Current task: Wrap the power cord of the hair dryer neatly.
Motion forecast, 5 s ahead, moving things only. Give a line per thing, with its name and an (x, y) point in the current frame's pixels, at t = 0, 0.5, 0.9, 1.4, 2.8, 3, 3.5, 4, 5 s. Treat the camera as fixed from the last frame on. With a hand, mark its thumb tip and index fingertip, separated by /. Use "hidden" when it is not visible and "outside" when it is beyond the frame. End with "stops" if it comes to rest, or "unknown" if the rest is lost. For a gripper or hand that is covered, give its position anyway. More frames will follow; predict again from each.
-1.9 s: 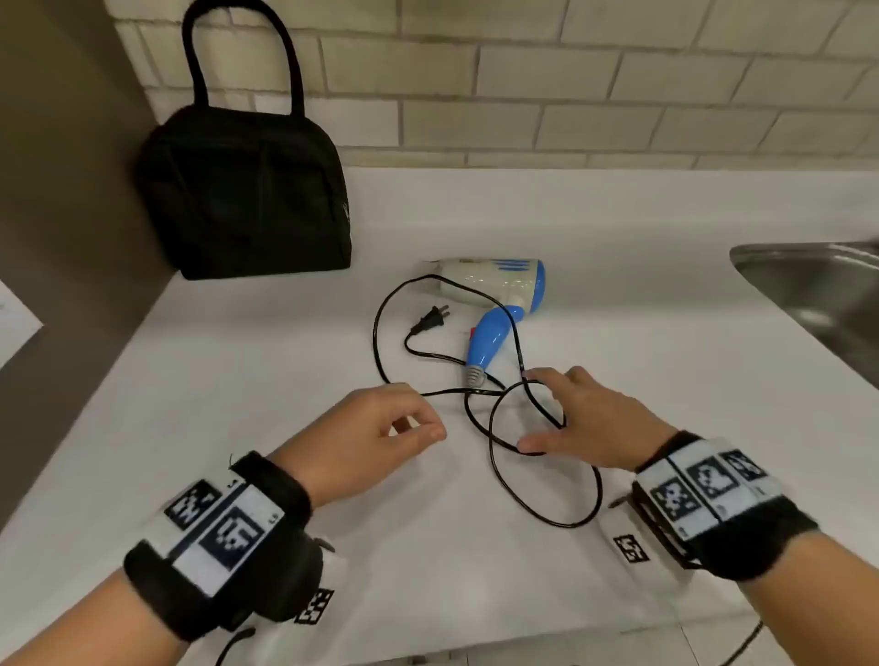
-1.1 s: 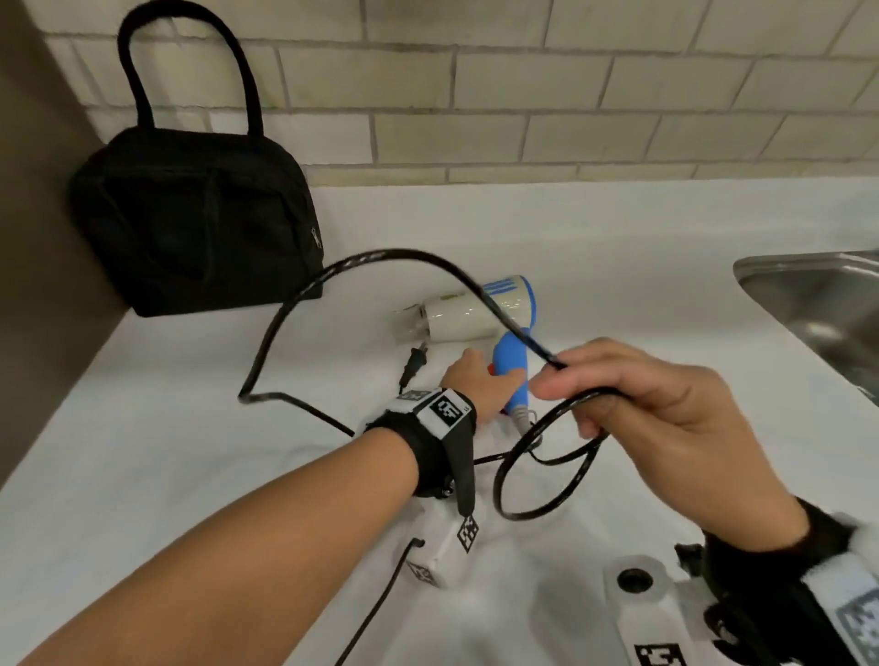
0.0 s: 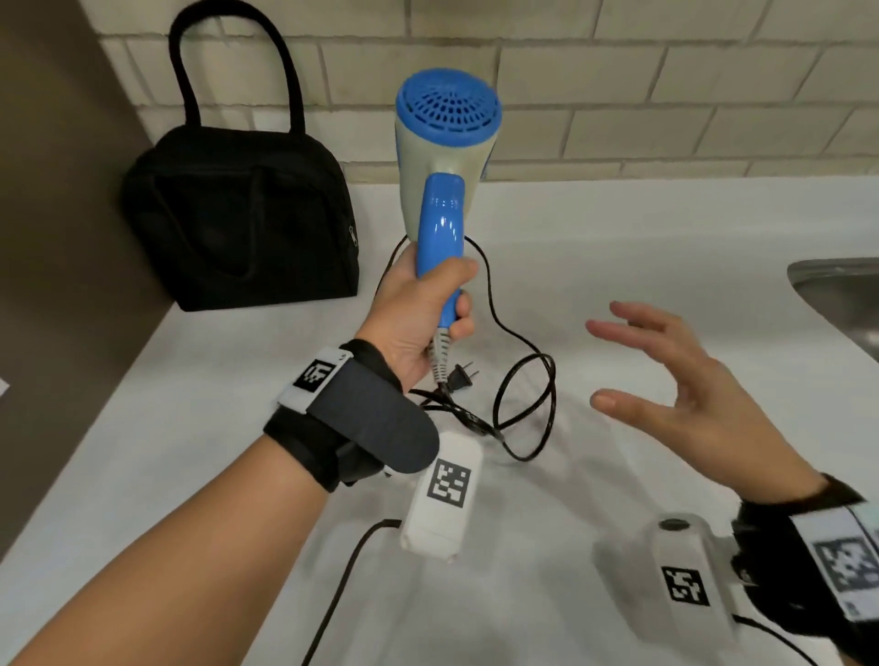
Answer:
white and blue hair dryer: (444, 172) (413, 80) (292, 63) (375, 318) (360, 376) stops
black power cord with plug: (511, 398) (499, 410) (548, 368) (579, 415) (518, 428) (502, 434) (529, 355) (555, 446) (536, 469)
left hand: (476, 262)/(467, 245) (464, 189)/(459, 155) (346, 193)/(348, 122) (408, 416)/(406, 372) (441, 442)/(410, 365) (463, 426)/(483, 436) (255, 349)/(263, 364) (304, 358)/(338, 374) (318, 358)/(348, 366)
right hand: (593, 403)/(580, 327) (515, 464)/(523, 451) (708, 349)/(676, 351) (750, 374)/(731, 367) (573, 366)/(560, 357) (513, 372)/(500, 353) (709, 420)/(695, 431) (795, 340)/(741, 261) (692, 362)/(709, 314)

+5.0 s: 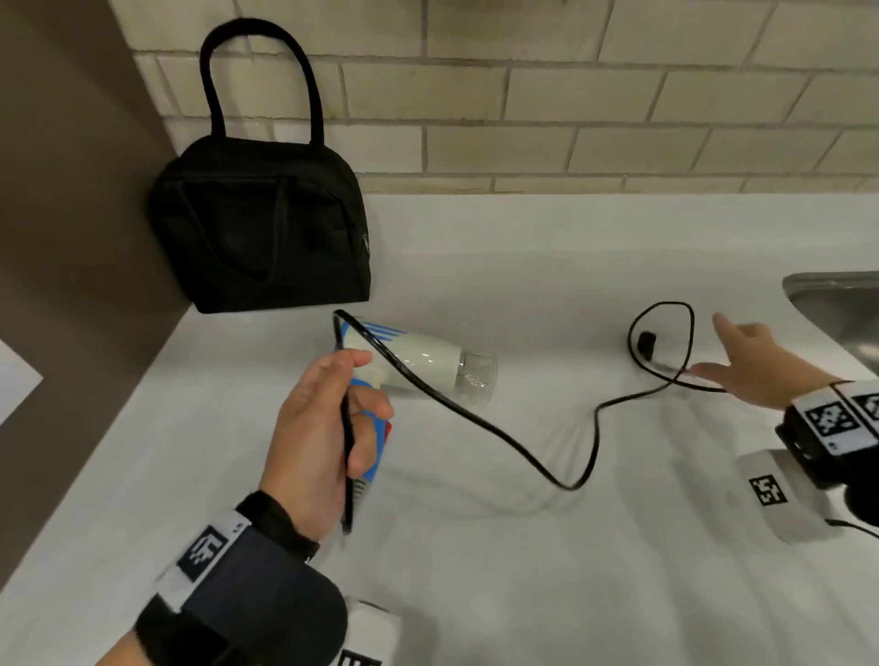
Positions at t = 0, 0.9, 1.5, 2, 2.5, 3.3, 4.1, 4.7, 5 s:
black power cord with plug: (549, 460) (579, 316) (553, 437) (490, 425) (443, 440) (483, 433) (411, 349) (459, 396) (467, 428)
left hand: (344, 353)/(373, 361) (442, 475)/(464, 506) (429, 368)/(446, 396) (466, 425)/(464, 484) (392, 387)/(392, 457) (396, 390)/(415, 488) (312, 333)/(339, 389) (453, 410)/(465, 442) (454, 393)/(453, 444)
right hand: (693, 366)/(709, 321) (697, 267)/(672, 266) (471, 495)/(437, 481) (478, 434)/(518, 399) (412, 420)/(391, 403) (417, 384)/(422, 389) (472, 368)/(453, 372) (435, 482)/(425, 492) (436, 455)/(453, 401)

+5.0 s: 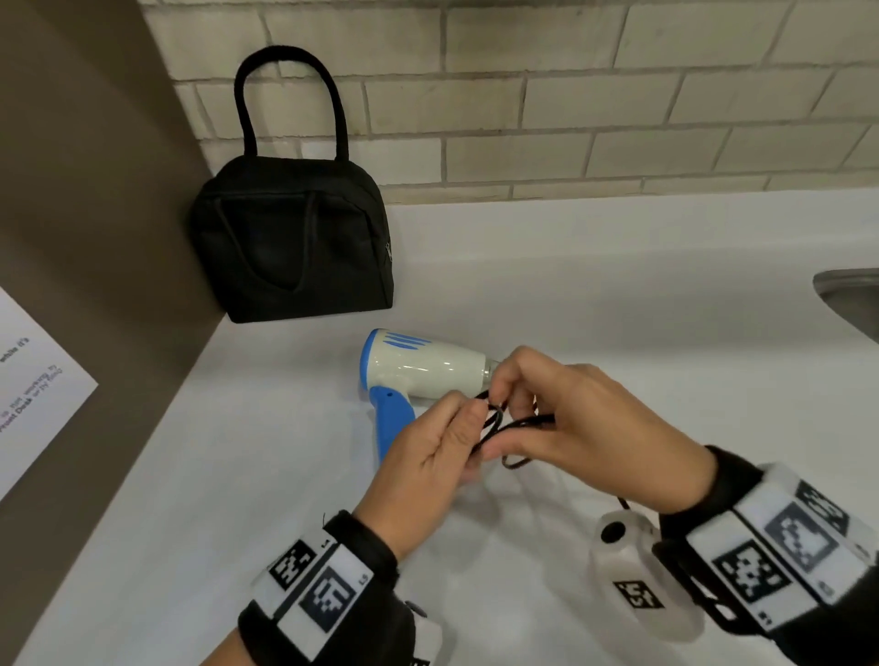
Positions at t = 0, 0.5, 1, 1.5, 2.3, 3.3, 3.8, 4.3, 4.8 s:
black power cord with plug: (497, 426) (467, 374) (473, 384) (439, 351) (429, 310) (482, 331) (467, 354) (452, 363) (447, 367)
left hand: (484, 392)/(484, 441) (456, 345)/(464, 393) (449, 332)/(464, 373) (370, 279)/(365, 359) (417, 287)/(433, 335) (495, 298)/(472, 344) (443, 317)/(415, 375) (405, 296)/(405, 366) (429, 322)/(417, 385)
right hand: (468, 451)/(483, 400) (445, 365)/(430, 286) (454, 334)/(425, 318) (476, 358)/(453, 332) (434, 454)/(442, 434) (468, 367)/(501, 343) (532, 304)/(581, 327) (453, 347)/(449, 351) (459, 345)/(452, 321)

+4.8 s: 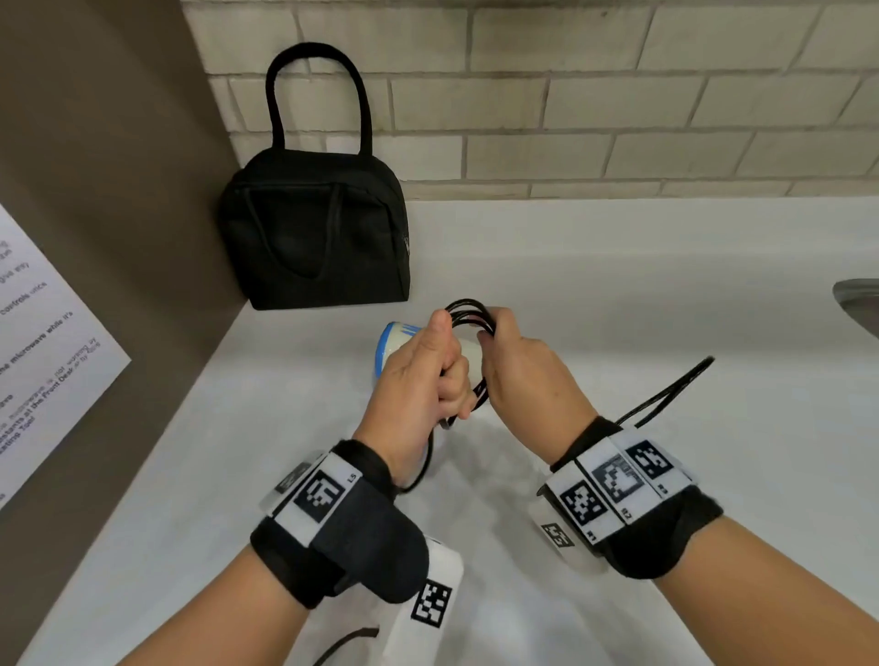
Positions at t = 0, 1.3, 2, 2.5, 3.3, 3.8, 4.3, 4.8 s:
black power cord with plug: (464, 354) (448, 291) (475, 301) (467, 326) (473, 344) (475, 370) (470, 369) (439, 310)
left hand: (450, 308)/(436, 368) (439, 235)/(448, 296) (452, 261)/(460, 320) (472, 288)/(450, 339) (433, 289)/(474, 344) (441, 299)/(443, 356) (433, 300)/(445, 359) (361, 245)/(391, 315)
right hand: (475, 335)/(469, 312) (451, 369)/(456, 365) (465, 344)/(507, 326) (491, 256)/(472, 234) (493, 307)/(478, 283) (463, 322)/(462, 315) (463, 321)/(456, 286) (449, 406)/(446, 358)

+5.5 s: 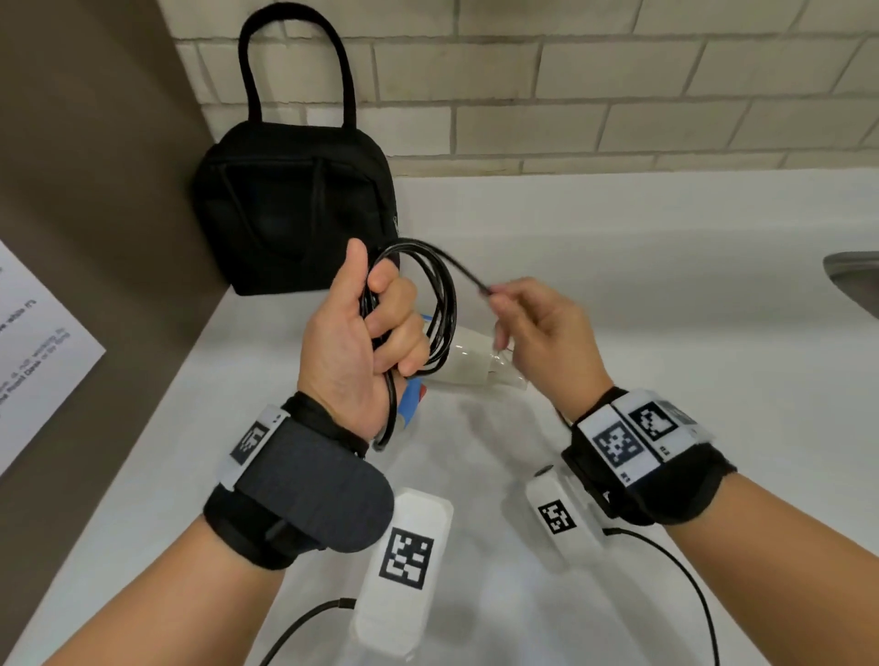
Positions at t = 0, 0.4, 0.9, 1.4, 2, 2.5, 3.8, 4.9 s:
black power cord with plug: (415, 305) (457, 288) (480, 397) (472, 397) (451, 380) (448, 367) (453, 384) (442, 383)
left hand: (355, 240)/(381, 292) (482, 283)/(475, 340) (504, 354)/(454, 423) (442, 296)/(415, 392) (459, 326)/(458, 348) (446, 304)/(437, 339) (452, 337)/(476, 337) (448, 328)/(447, 358)
right hand: (492, 291)/(475, 293) (414, 427)/(417, 444) (510, 365)/(463, 359) (452, 301)/(449, 311) (467, 318)/(462, 325) (448, 403)/(443, 291) (477, 323)/(487, 307) (442, 366)/(436, 337)

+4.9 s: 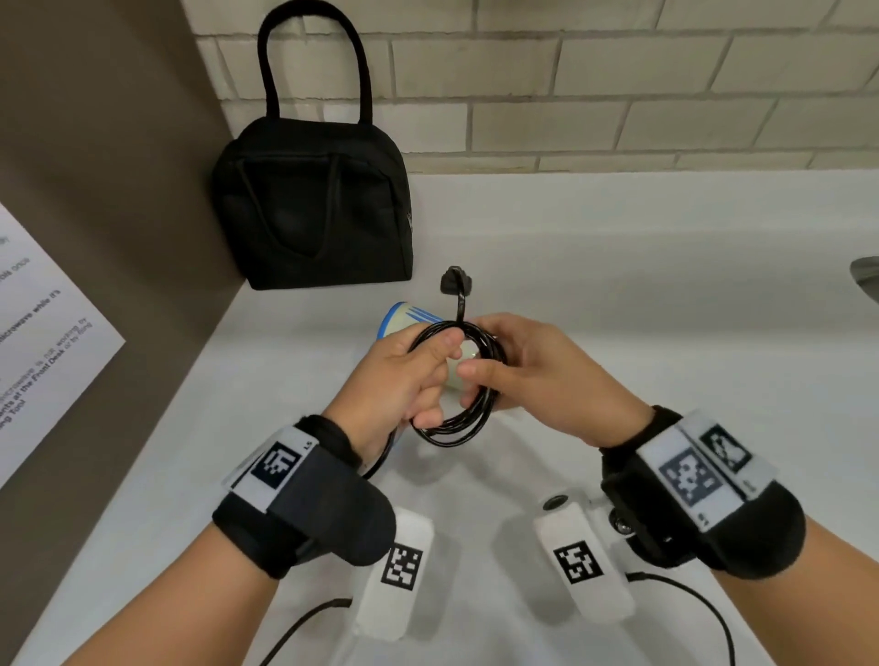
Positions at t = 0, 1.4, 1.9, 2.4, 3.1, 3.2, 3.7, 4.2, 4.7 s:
black power cord with plug: (453, 382) (487, 419) (477, 386) (476, 375) (463, 391) (466, 395) (457, 363) (457, 369) (448, 382)
left hand: (460, 326)/(459, 357) (484, 379)/(510, 378) (486, 370)/(493, 342) (489, 406)/(486, 328) (469, 371)/(464, 361) (479, 378)/(467, 367) (438, 337)/(448, 344) (446, 363)/(441, 362) (428, 370)/(407, 336)
right hand: (454, 364)/(448, 335) (487, 311)/(530, 311) (476, 359)/(479, 346) (489, 343)/(507, 316) (470, 395)/(461, 307) (466, 379)/(457, 331) (539, 330)/(521, 306) (532, 334)/(522, 320) (527, 352)/(524, 343)

